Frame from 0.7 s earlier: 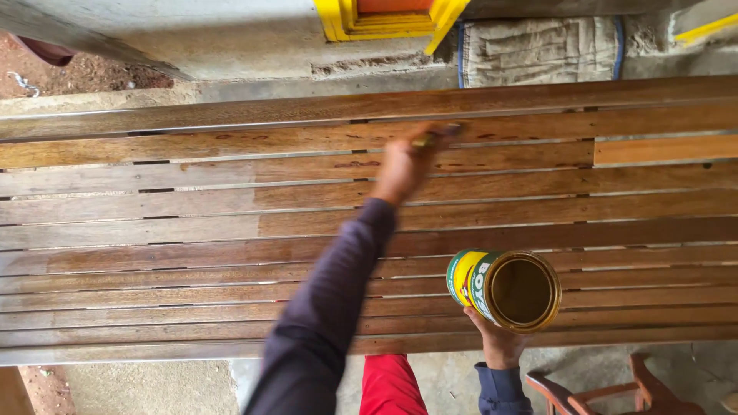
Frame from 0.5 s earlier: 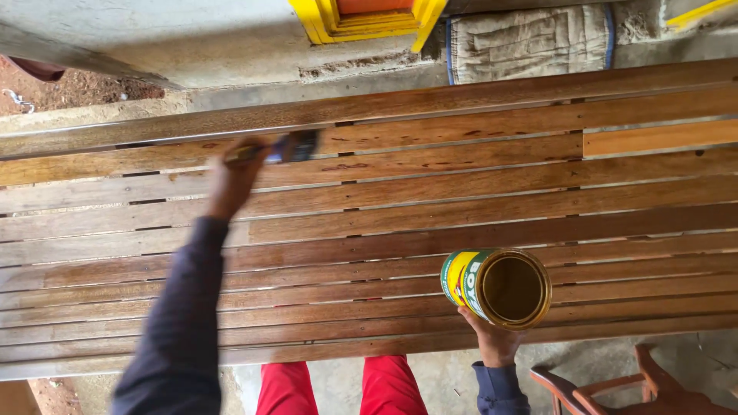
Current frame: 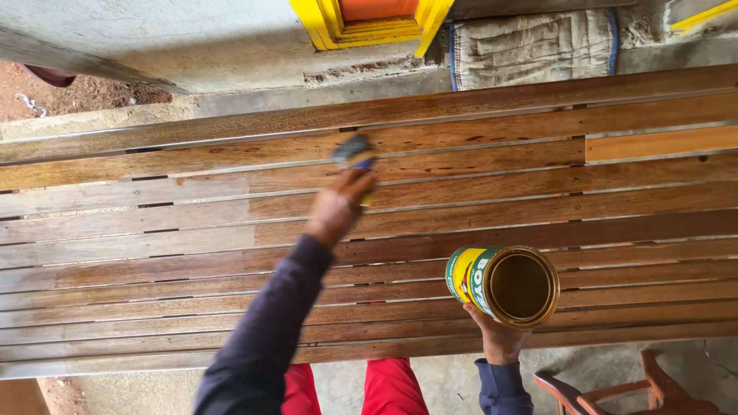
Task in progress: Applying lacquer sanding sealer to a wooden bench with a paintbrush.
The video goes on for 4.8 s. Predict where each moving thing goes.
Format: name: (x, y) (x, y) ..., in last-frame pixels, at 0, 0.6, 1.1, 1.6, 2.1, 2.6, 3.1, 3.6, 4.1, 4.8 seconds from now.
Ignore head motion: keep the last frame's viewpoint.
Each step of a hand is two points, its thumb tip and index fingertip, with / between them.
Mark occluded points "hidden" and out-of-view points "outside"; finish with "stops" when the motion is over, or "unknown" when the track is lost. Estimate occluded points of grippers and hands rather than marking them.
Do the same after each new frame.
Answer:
paintbrush with blue and yellow handle: (362, 166) (183, 176) (473, 151) (126, 175) (318, 188) outside (208, 190) (82, 171) (216, 171) (53, 281)
green and yellow can of sanding sealer: (505, 286) (502, 284) (501, 285) (485, 283) (398, 286) (339, 292) (326, 302) (327, 297) (333, 301) (318, 281)
left hand: (359, 198)/(371, 179) (193, 190)/(191, 188) (465, 159)/(467, 151) (138, 170)/(136, 171) (314, 207)/(311, 193) (16, 198)/(14, 193) (204, 217)/(211, 207) (97, 192)/(101, 187) (211, 196)/(214, 183) (2, 303)/(4, 297)
right hand: (467, 307)/(508, 281) (466, 309)/(506, 279) (464, 308)/(514, 281) (448, 310)/(490, 278) (369, 318)/(400, 280) (311, 322)/(336, 289) (292, 323)/(326, 293) (292, 320)/(326, 292) (298, 322)/(343, 293) (295, 306)/(353, 262)

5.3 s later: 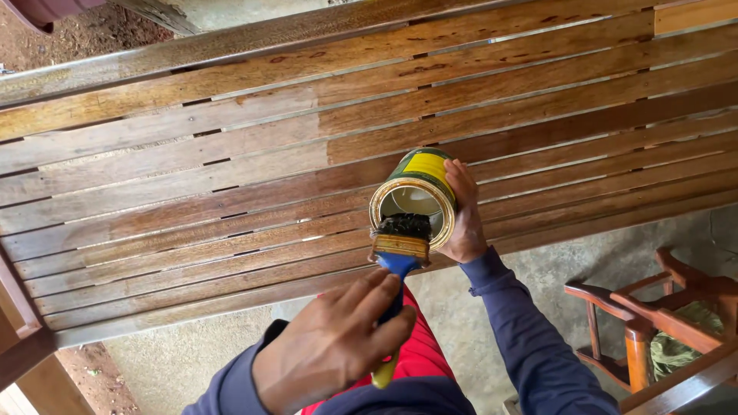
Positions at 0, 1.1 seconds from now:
paintbrush with blue and yellow handle: (394, 277) (415, 278)
green and yellow can of sanding sealer: (415, 202) (423, 224)
left hand: (396, 349)/(406, 307) (426, 355)/(417, 320)
right hand: (411, 222)/(451, 173) (426, 248)/(446, 200)

